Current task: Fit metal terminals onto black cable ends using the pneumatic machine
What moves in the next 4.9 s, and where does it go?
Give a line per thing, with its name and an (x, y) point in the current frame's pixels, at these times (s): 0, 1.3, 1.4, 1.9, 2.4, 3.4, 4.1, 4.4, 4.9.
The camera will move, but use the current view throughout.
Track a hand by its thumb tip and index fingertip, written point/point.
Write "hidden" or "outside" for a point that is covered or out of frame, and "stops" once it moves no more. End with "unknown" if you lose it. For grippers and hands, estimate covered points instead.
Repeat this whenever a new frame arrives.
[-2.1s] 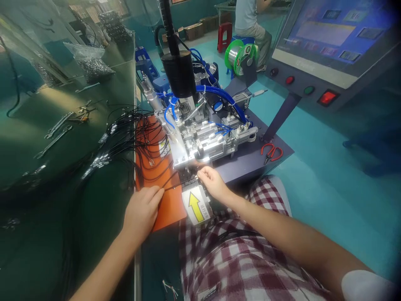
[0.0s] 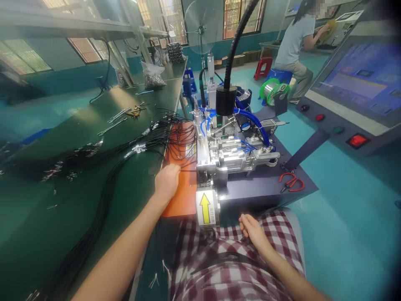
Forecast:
black cable: (182, 166) (191, 196) (196, 196) (211, 188) (210, 186) (196, 201) (207, 188) stops
left hand: (183, 174)/(180, 168) (177, 197)/(183, 198) (187, 198)/(192, 197) (210, 192)/(211, 194) (212, 188)/(213, 196) (168, 154)/(165, 156) (207, 188)/(206, 193) stops
right hand: (241, 213)/(240, 224) (213, 200)/(211, 201) (210, 199)/(212, 197) (218, 186)/(220, 188) (214, 184)/(216, 188) (208, 189)/(214, 198) (213, 181)/(213, 187) (211, 184)/(214, 189) (216, 183)/(213, 182)

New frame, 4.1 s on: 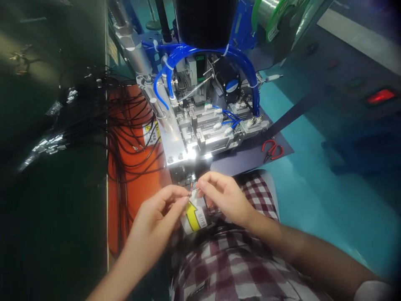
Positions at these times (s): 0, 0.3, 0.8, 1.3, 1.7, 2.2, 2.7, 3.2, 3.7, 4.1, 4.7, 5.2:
black cable: (189, 196) (190, 196) (189, 193) (193, 198) (196, 213) (193, 200) (191, 199) (188, 198) (187, 199) (189, 199) stops
left hand: (189, 199)/(189, 201) (192, 199)/(192, 200) (190, 200)/(190, 199) (194, 204)/(193, 207) (202, 218)/(201, 225) (195, 203)/(192, 212) (192, 200)/(191, 206) (187, 198)/(187, 208) (185, 199)/(186, 207) (188, 199)/(186, 203) (193, 203)/(189, 204) (192, 202)/(190, 202)
right hand: (196, 184)/(198, 191) (195, 190)/(200, 195) (201, 186)/(197, 184) (197, 194)/(201, 197) (196, 206)/(197, 211) (199, 197)/(190, 193) (197, 198)/(198, 203) (194, 202)/(198, 207) (194, 201)/(197, 208) (197, 201)/(200, 209) (200, 198)/(196, 196) (199, 198)/(196, 202)

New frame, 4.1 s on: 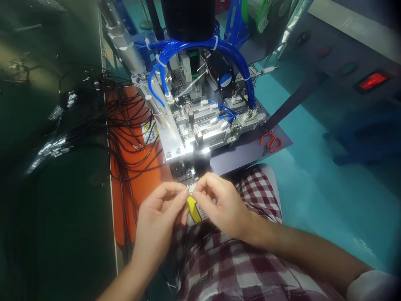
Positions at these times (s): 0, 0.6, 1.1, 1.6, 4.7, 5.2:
right hand: (196, 192)/(199, 199) (198, 189)/(195, 187) (197, 189)/(194, 193) (192, 192)/(197, 196) unknown

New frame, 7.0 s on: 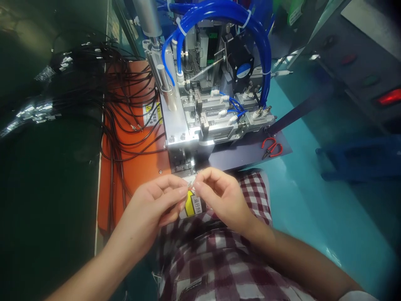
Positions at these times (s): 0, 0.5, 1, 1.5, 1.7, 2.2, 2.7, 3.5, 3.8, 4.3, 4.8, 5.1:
black cable: (189, 187) (190, 189) (190, 191) (190, 189) (191, 189) (190, 194) stops
left hand: (192, 187)/(188, 196) (195, 189)/(190, 197) (195, 192)/(190, 199) (194, 189)/(188, 197) (193, 189)/(188, 194) (195, 194)/(187, 206) (192, 194)/(184, 208) (192, 195)/(185, 209) (195, 198)/(186, 208) stops
right hand: (190, 186)/(196, 189) (191, 187)/(196, 190) (191, 190)/(196, 191) (193, 192)/(199, 193) (191, 195)/(198, 197) (194, 188)/(198, 192) (190, 188)/(198, 195) (191, 191)/(198, 194) (192, 191)/(198, 195) (195, 189)/(199, 196) (193, 200)/(199, 201) (195, 195)/(201, 198)

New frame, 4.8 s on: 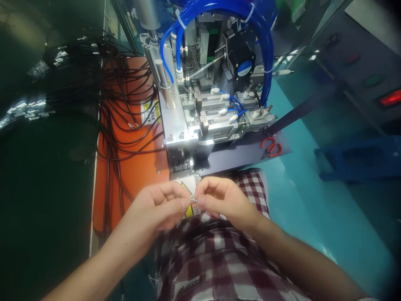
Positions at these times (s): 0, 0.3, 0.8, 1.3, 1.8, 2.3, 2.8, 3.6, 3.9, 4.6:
black cable: (191, 200) (191, 198) (192, 198) (192, 198) (192, 200) (193, 200) (197, 211) (195, 203) (193, 205) (197, 211)
left hand: (196, 201)/(189, 209) (196, 200)/(188, 208) (196, 199)/(188, 207) (197, 199)/(190, 207) (197, 202)/(190, 209) (196, 201)/(190, 208) (201, 212)/(191, 214) (200, 203)/(190, 208) (201, 205)/(190, 198) (197, 213)/(197, 203)
right hand: (192, 201)/(198, 202) (194, 196)/(200, 199) (193, 198)/(197, 197) (194, 199)/(198, 198) (195, 195)/(199, 197) (196, 198)/(200, 201) (199, 204)/(205, 210) (197, 198)/(201, 203) (203, 190)/(205, 195) (203, 203)/(203, 208)

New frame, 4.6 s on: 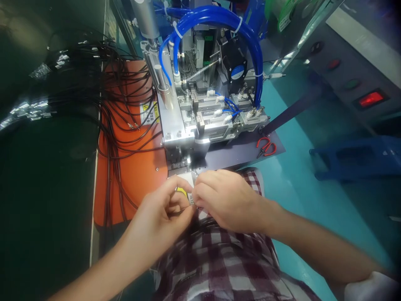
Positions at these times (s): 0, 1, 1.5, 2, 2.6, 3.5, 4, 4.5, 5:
black cable: (192, 205) (195, 182) (197, 171) (199, 174) (198, 179) (198, 179) (198, 178) (201, 181) (193, 169)
red-handled cutters: (265, 147) (272, 148) (303, 196) (291, 212) (285, 206) (298, 213) (319, 216) (267, 149) (269, 135)
right hand: (198, 197)/(198, 202) (276, 151)/(263, 145) (270, 186)/(263, 195) (246, 190)/(228, 232) (242, 188)/(221, 225) (237, 195)/(223, 230) (249, 202)/(230, 228) (269, 154)/(267, 150) (197, 171)/(198, 170)

